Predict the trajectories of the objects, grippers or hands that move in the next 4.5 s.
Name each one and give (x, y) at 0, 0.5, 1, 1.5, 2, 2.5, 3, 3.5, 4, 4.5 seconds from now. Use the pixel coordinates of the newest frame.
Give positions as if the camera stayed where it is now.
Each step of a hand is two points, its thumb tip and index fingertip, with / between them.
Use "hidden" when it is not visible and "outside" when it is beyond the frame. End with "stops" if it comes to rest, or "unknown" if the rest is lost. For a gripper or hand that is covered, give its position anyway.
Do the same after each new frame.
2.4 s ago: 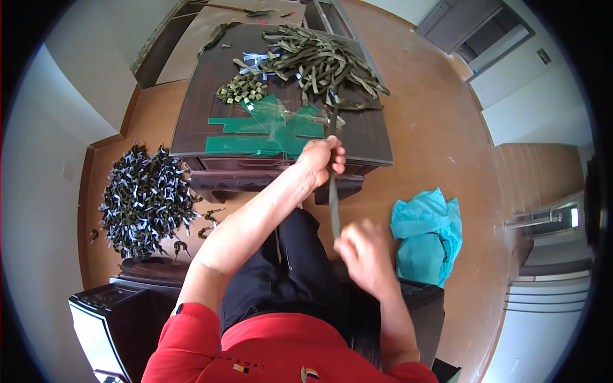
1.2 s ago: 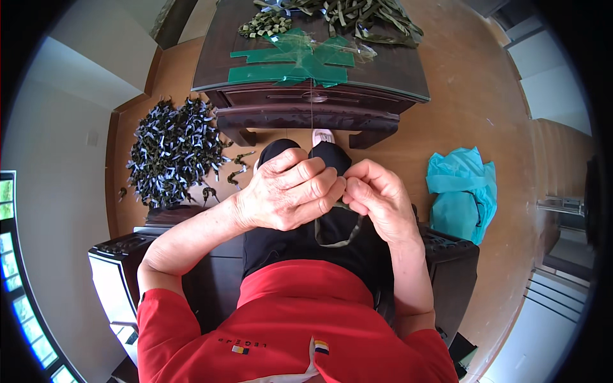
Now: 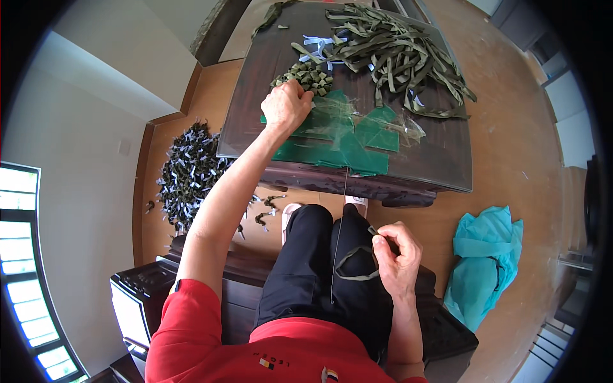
long olive green fabric strip: (343, 268) (361, 281) (351, 320) (351, 316) (346, 318) (347, 330) (347, 334) (341, 334) (344, 332) (335, 333)
small olive green fabric loop: hidden (350, 269) (344, 316) (343, 311) (334, 314) (340, 325) (340, 329) (340, 332) (336, 331) (331, 331)
left hand: (299, 98)/(295, 100) (345, 259)/(353, 261) (337, 305)/(343, 310) (348, 318)/(349, 314) (347, 332)/(351, 321) (331, 328)/(334, 326) (334, 337)/(335, 335) (332, 336)/(334, 333) (328, 339)/(330, 332) (322, 336)/(325, 334)
right hand: (377, 240)/(377, 238) (363, 290)/(366, 290) (352, 325)/(352, 326) (351, 320)/(352, 323) (351, 324)/(356, 316) (346, 334)/(350, 327) (344, 336)/(349, 329) (341, 339)/(345, 335) (342, 337)/(346, 334) (338, 336)/(341, 335)

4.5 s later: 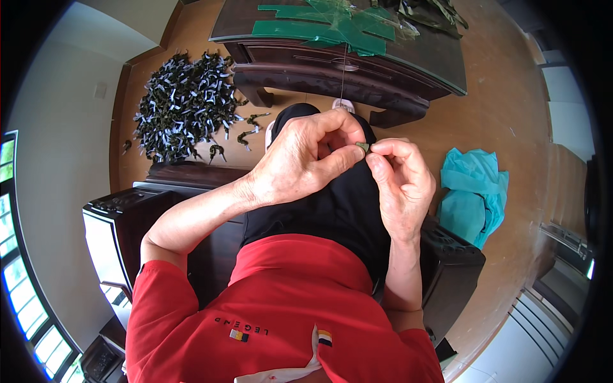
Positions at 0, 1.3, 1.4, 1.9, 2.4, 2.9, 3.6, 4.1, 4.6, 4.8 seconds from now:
long olive green fabric strip: (369, 149) (365, 152) (363, 152) (354, 162) (356, 152) (345, 180) (319, 201) (331, 200) (331, 180) (337, 155)
small olive green fabric loop: (362, 147) (358, 149) (358, 150) (352, 161) (362, 150) hidden hidden hidden hidden hidden
left hand: (350, 156)/(355, 149) (359, 163)/(366, 149) (356, 166)/(362, 153) (344, 170)/(349, 160) (337, 162)/(338, 151) (322, 163)/(328, 161) (317, 215)/(316, 209) (330, 194)/(329, 196) (327, 168)/(328, 172) (330, 117)/(333, 124)
right hand: (370, 162)/(377, 151) (368, 165)/(374, 153) (369, 163)/(375, 153) (361, 168)/(368, 160) (363, 160)/(374, 150) (356, 204)/(355, 197) (316, 219)/(314, 214) (335, 147)/(328, 152) (330, 142)/(322, 149) (358, 127)/(345, 134)

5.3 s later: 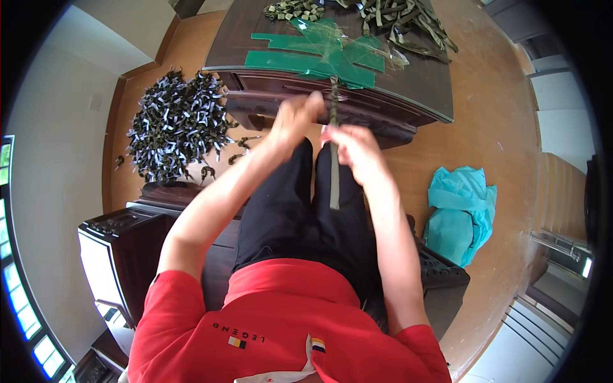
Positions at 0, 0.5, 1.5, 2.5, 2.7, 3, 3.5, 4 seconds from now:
long olive green fabric strip: (334, 158) (323, 165) (335, 110) (334, 92) (329, 103) (332, 117) (338, 122) (337, 123)
pale blue label ribbon: (399, 38) hidden hidden outside (400, 24) (349, 205) (346, 200) (327, 205)
left hand: (321, 105)/(322, 114) (326, 143)/(328, 158) (342, 157)/(344, 171) (335, 128)/(334, 142) (329, 145)/(326, 151) (331, 161)/(334, 158) (336, 162)/(338, 161) (333, 161)/(331, 163)
right hand: (330, 129)/(323, 139) (334, 95)/(326, 106) (334, 133)/(328, 144) (427, 15)/(422, 8) (438, 66)/(431, 55) (358, 189)/(352, 188) (345, 195)/(342, 196) (328, 204)/(327, 208)

